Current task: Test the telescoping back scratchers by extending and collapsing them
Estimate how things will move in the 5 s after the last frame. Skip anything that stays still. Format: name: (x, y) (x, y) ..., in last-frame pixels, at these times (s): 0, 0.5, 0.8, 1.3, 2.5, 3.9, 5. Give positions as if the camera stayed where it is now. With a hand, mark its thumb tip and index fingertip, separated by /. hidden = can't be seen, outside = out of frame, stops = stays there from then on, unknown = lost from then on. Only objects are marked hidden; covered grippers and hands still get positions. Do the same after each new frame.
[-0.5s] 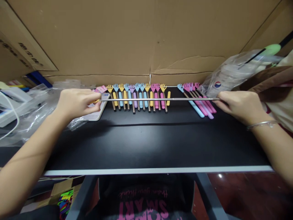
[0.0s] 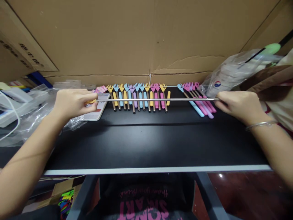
yellow telescoping back scratcher: (166, 100) (159, 103) (159, 101) (167, 96) (162, 99) (161, 103) (163, 100)
left hand: (94, 99)/(88, 103) (92, 102)/(85, 104) (92, 101)/(88, 102) (103, 93)/(98, 95) (95, 97)/(95, 97) (109, 102)/(109, 100) (110, 99)/(104, 99)
right hand: (216, 99)/(225, 104) (208, 104)/(219, 106) (211, 103)/(221, 105) (220, 100)/(224, 101) (224, 100)/(226, 98) (206, 106)/(212, 107) (216, 98)/(221, 99)

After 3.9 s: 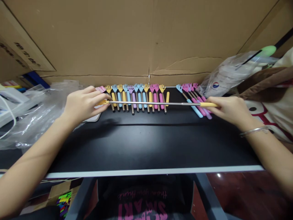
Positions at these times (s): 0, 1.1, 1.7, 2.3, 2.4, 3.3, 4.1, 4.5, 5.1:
yellow telescoping back scratcher: (160, 104) (162, 101) (164, 109) (166, 101) (168, 101) (166, 107) (166, 113) (164, 114) (162, 109)
left hand: (108, 103)/(108, 100) (109, 100)/(103, 100) (127, 110)/(122, 110) (120, 96)/(122, 96) (123, 96)/(124, 98) (127, 102)/(126, 103) (140, 113)/(139, 110) (139, 112)/(138, 109) (145, 111)/(143, 110)
right hand: (205, 107)/(210, 108) (215, 100)/(220, 100) (198, 108)/(203, 106) (206, 104)/(208, 101) (207, 103)/(210, 101) (201, 105)/(202, 105) (186, 112)/(186, 111) (174, 119)/(172, 114) (167, 110)/(169, 110)

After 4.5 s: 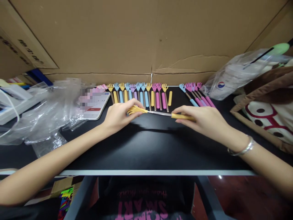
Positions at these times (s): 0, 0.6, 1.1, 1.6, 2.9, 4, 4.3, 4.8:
yellow telescoping back scratcher: (167, 114) (165, 109) (165, 114) (167, 113) (171, 106) (177, 104) (176, 101) (175, 96)
left hand: (141, 112)/(140, 109) (147, 111)/(145, 109) (149, 115)/(143, 115) (146, 115)/(142, 114) (137, 107)/(139, 106) (135, 107)/(133, 106) (128, 104)/(124, 106) (114, 96)/(113, 97)
right hand: (177, 120)/(174, 114) (170, 110)/(172, 110) (167, 115)/(172, 115) (170, 114)/(176, 113) (189, 107)/(186, 105) (194, 104)/(191, 103) (198, 101)/(196, 100) (211, 95)/(209, 96)

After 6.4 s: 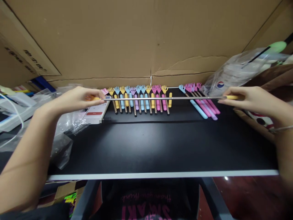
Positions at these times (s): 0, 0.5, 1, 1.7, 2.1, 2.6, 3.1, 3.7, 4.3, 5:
yellow telescoping back scratcher: (172, 98) (172, 94) (171, 97) (169, 98) (168, 100) (167, 108) (167, 104) (165, 104) (166, 107) (168, 111)
left hand: (106, 101)/(103, 101) (100, 93)/(90, 96) (101, 97)/(91, 101) (104, 99)/(98, 101) (106, 102)/(100, 104) (120, 108)/(112, 112) (117, 105)/(111, 108) (114, 103)/(109, 104) (121, 106)/(111, 110) (131, 111)/(126, 110)
right hand: (219, 102)/(225, 100) (220, 99)/(235, 100) (227, 97)/(236, 99) (220, 97)/(226, 99) (219, 101)/(225, 102) (202, 105)/(205, 106) (208, 107)/(213, 108) (207, 107)/(211, 106) (204, 107)/(206, 105) (193, 110)/(202, 113)

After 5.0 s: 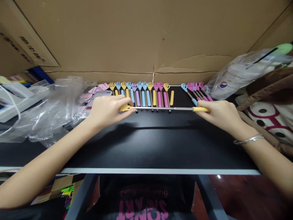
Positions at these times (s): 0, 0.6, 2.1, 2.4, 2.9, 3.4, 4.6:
yellow telescoping back scratcher: (169, 109) (166, 108) (166, 109) (167, 116) (168, 121) (169, 120) (169, 101)
left hand: (133, 108)/(127, 106) (127, 107)/(120, 104) (129, 108)/(123, 106) (138, 115)/(133, 112) (146, 122)/(141, 118) (144, 120)/(141, 116) (122, 102)/(117, 98)
right hand: (194, 109)/(203, 113) (195, 113)/(200, 111) (192, 116)/(192, 117) (185, 121)/(186, 121) (177, 124)/(179, 124) (178, 123)/(180, 122) (206, 105)/(211, 108)

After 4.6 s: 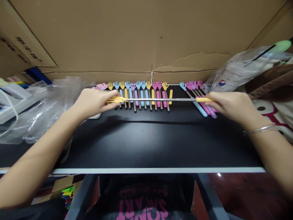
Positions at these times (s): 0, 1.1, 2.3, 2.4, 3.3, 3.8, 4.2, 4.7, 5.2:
yellow telescoping back scratcher: (167, 100) (170, 94) (165, 102) (165, 102) (165, 109) (167, 104) (162, 104) (164, 100) (160, 98)
left hand: (120, 102)/(115, 97) (100, 96)/(98, 91) unknown
right hand: (205, 103)/(210, 106) (223, 99)/(225, 98) (215, 106)/(220, 106) (216, 106)/(220, 105) (200, 110)/(201, 111) (203, 108)/(207, 108) (210, 107)/(208, 106) (213, 96)/(216, 96) (212, 99)/(218, 97)

